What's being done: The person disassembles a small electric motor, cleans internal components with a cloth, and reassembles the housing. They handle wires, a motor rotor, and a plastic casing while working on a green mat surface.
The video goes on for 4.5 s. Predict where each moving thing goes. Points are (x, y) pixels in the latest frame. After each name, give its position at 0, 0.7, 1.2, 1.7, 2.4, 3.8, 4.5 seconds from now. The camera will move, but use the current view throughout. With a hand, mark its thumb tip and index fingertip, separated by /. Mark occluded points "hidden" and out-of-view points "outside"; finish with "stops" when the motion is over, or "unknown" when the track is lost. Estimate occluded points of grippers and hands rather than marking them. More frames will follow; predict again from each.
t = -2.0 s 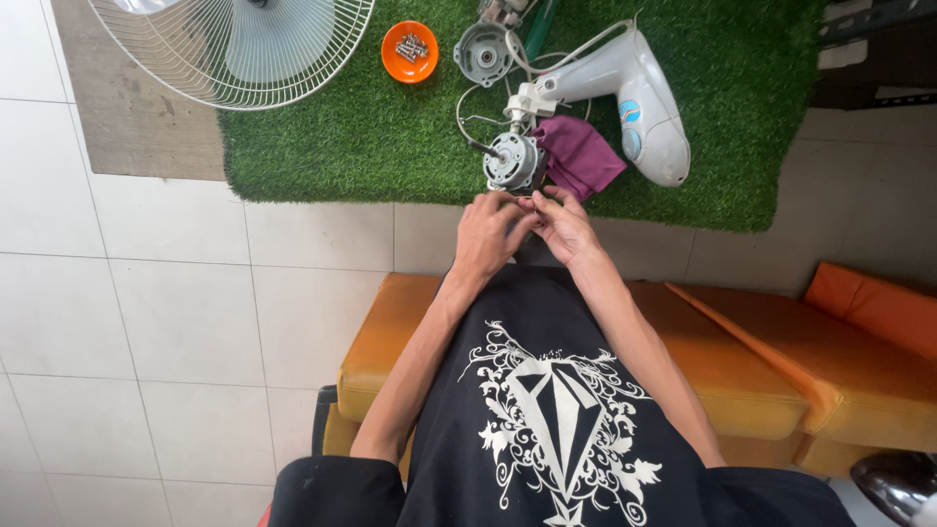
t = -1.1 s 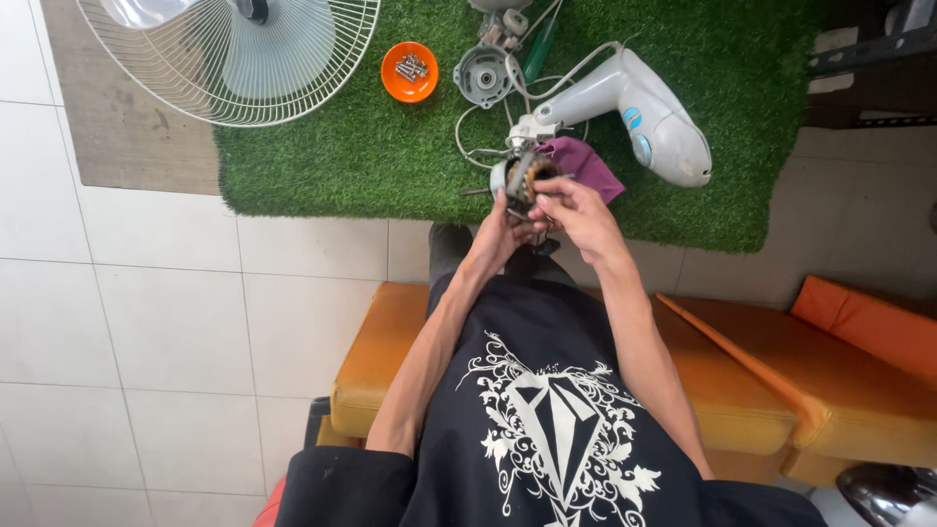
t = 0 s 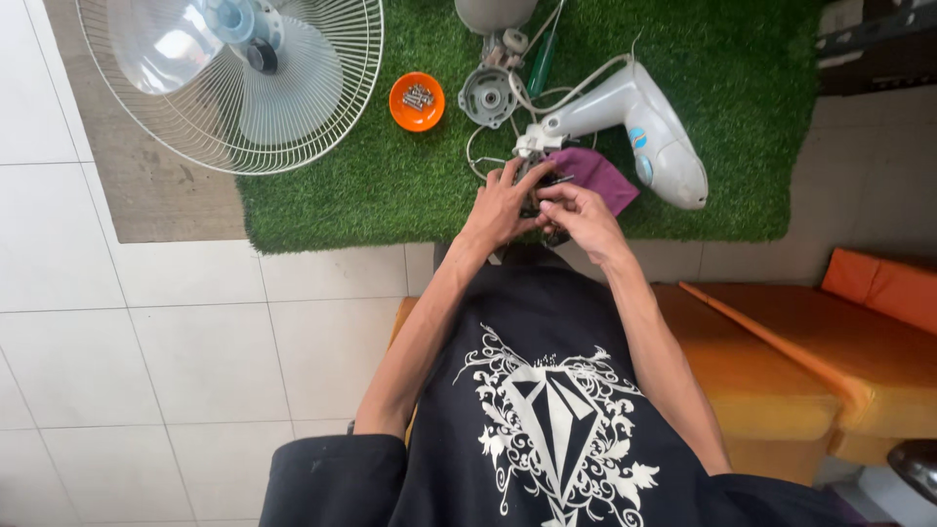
small black capacitor: (555, 237) hidden hidden (571, 201) (545, 185) (549, 182) (561, 187)
left hand: (541, 223)/(550, 161) (532, 209)/(552, 161) (543, 219)/(549, 158) (540, 217)/(549, 154) (541, 215)/(550, 152) (530, 214)/(546, 156) (525, 229)/(522, 165)
right hand: (543, 206)/(537, 196) (522, 216)/(521, 205) (564, 186)/(612, 144) (573, 213)/(582, 190) (555, 174)/(555, 169) (525, 210)/(551, 142) (527, 205)/(557, 155)

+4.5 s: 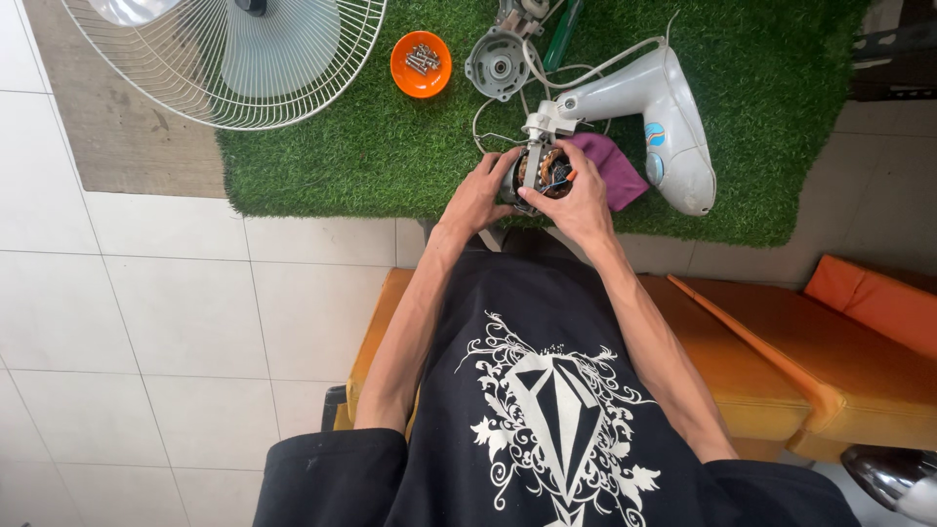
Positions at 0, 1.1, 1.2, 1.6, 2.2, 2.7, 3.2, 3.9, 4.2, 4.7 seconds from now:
fan motor with copper windings: (537, 174) (548, 172) (548, 172) (552, 176) (543, 194) (546, 186) (542, 184) (533, 174) stops
small black capacitor: (559, 174) (580, 172) (580, 172) (580, 179) (581, 188) (582, 196) (578, 195) (568, 192) stops
left hand: (518, 216)/(521, 148) (528, 213)/(528, 144) (526, 211)/(525, 144) (524, 172)/(527, 149) (519, 199)/(515, 161) (524, 224)/(514, 152) (530, 224)/(516, 151) (525, 213)/(511, 138) stops
right hand: (523, 192)/(559, 141) (542, 185)/(577, 146) (545, 184)/(576, 149) (544, 204)/(581, 147) (533, 222)/(570, 173) (551, 215)/(572, 166) (545, 210)/(564, 158) (536, 195)/(573, 150) (538, 195)/(567, 155) (559, 188)/(563, 177)

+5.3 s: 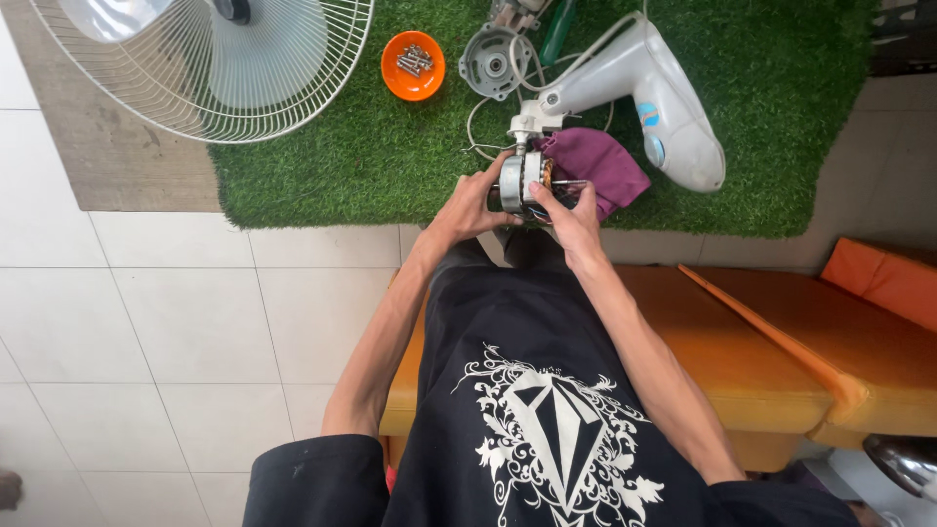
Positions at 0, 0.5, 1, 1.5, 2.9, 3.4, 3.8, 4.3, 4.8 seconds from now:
fan motor with copper windings: (527, 183) (545, 164) (531, 152) (509, 147) (515, 149) (513, 149) (510, 146) (502, 154) (511, 137)
left hand: (516, 224)/(510, 148) (520, 197)/(511, 144) (497, 148)/(508, 135) (486, 127)/(496, 125) (482, 142)/(502, 127) (505, 142)/(501, 124) (494, 141)/(495, 119) (486, 144)/(491, 118) (491, 130)/(494, 105)
right hand: (536, 189)/(561, 182) (517, 181)/(572, 175) (508, 174)/(557, 171) (538, 179)/(559, 177) (501, 186)/(527, 121) (503, 187)/(525, 116) (545, 131)/(525, 136) (537, 139)/(526, 141) (550, 127)/(534, 120)

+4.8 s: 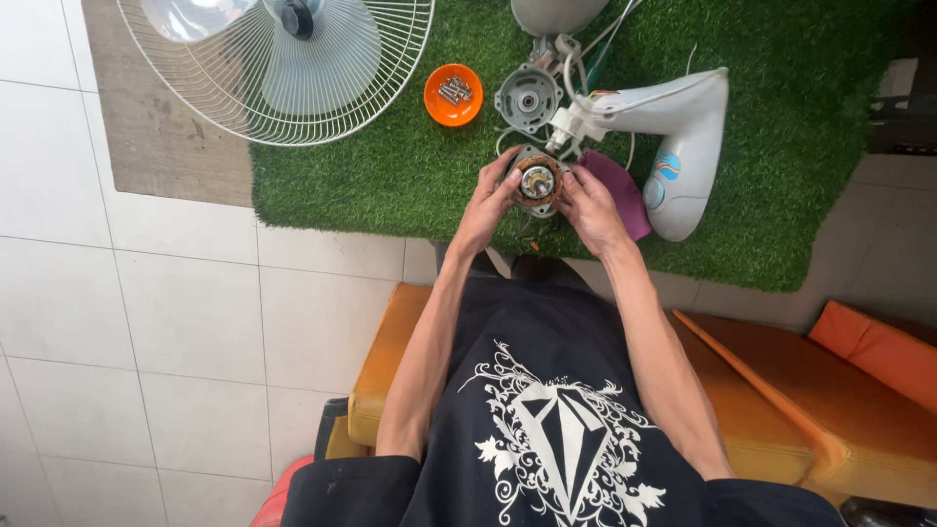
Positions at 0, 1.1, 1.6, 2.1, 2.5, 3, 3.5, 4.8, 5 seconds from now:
fan motor with copper windings: (536, 181) (545, 130) (542, 130) (546, 138) (546, 138) (546, 138) (546, 138) (530, 131) (532, 135)
purple cloth: (619, 192) (619, 192) (593, 191) (609, 221) (571, 241) (620, 226) (604, 236) stops
small black capacitor: hidden (551, 226) (551, 226) (551, 226) (546, 241) (540, 260) (547, 220) hidden hidden
left hand: (516, 171)/(519, 148) (522, 115)/(524, 103) (500, 134)/(504, 131) (526, 224)/(532, 224) (507, 205)/(531, 209) (507, 203)/(520, 206) (503, 194)/(505, 188) (498, 118)/(490, 128) (499, 123)/(486, 130)
right hand: (570, 174)/(554, 165) (575, 134)/(563, 133) (588, 216)/(618, 181) (639, 229)/(627, 220) (557, 238)/(576, 210) (607, 237)/(649, 211) (552, 226)/(554, 214) (535, 128)/(540, 110) (542, 129)/(545, 118)

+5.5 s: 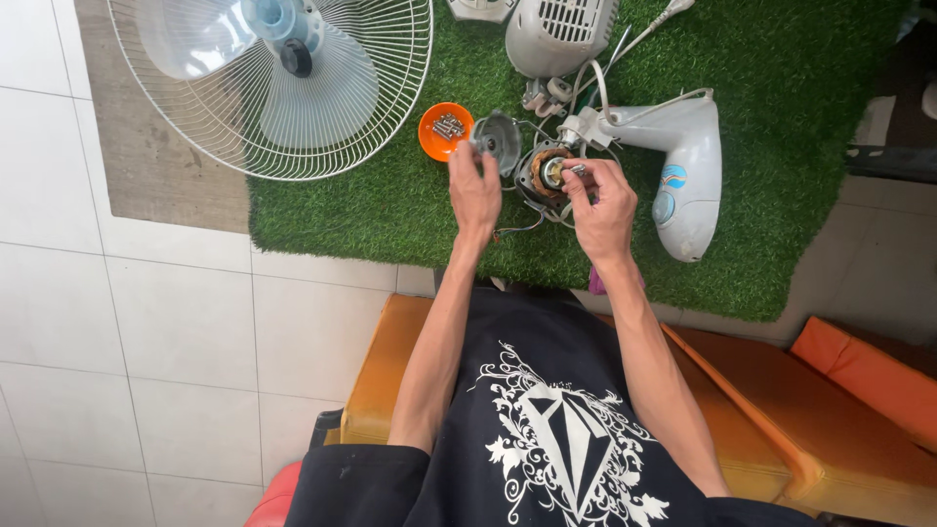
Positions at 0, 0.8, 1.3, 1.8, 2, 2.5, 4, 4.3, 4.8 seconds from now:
fan motor with copper windings: (549, 173) (569, 164) (565, 167) (549, 162) (556, 163) (555, 174) (540, 176) stops
grey metal motor end cover: (495, 143) (523, 199) (511, 205) (513, 130) (552, 133) (555, 146) (568, 136) (568, 143) (574, 144)
left hand: (486, 155)/(482, 160) (512, 197)/(497, 190) (506, 201)/(491, 194) (505, 139)/(488, 128) (538, 150)/(536, 118) (559, 182)/(554, 149) (566, 205)/(512, 125) (566, 205)/(514, 126) (565, 206)/(521, 131)
right hand: (566, 172)/(567, 164) (572, 161)/(577, 148) (571, 166)/(576, 146) (581, 164)/(568, 138) (586, 164)/(573, 140) (569, 141)/(572, 121) (604, 129)/(596, 108) (602, 135)/(594, 112) (610, 135)/(598, 116)

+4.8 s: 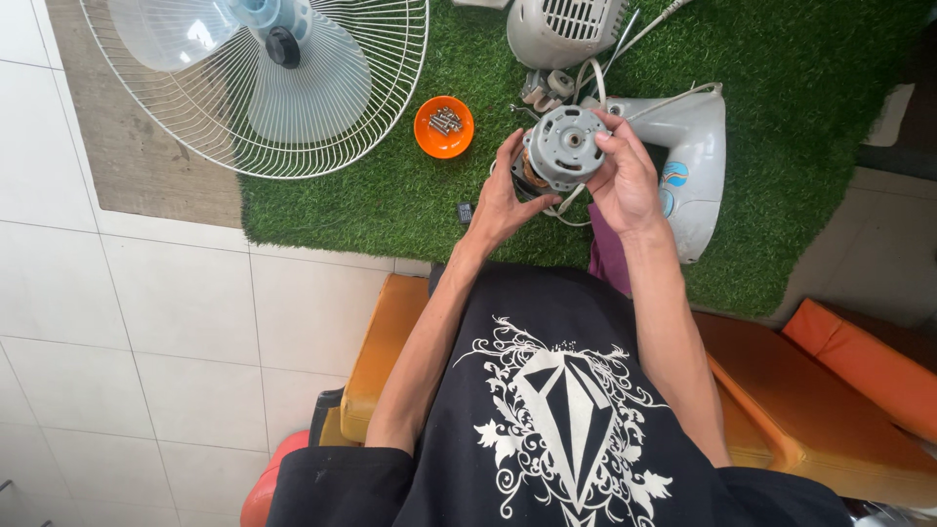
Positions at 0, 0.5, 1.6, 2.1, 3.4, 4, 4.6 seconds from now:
fan motor with copper windings: (537, 174) (538, 178) (535, 181) (537, 183) (542, 182) (556, 167) (558, 167)
grey metal motor end cover: (570, 143) (565, 152) (560, 161) (566, 163) (579, 162) (643, 145) (626, 150)
left hand: (559, 204)/(518, 128) (560, 204)/(523, 128) (558, 209)/(529, 135) (557, 210)/(531, 137) (558, 209)/(537, 143) (572, 180)/(566, 150) (577, 185)/(552, 152)
right hand: (606, 135)/(594, 115) (591, 140)/(576, 122) (538, 188)/(572, 119) (548, 199)/(593, 132) (556, 195)/(602, 125) (691, 141)/(628, 127) (642, 162)/(634, 127)

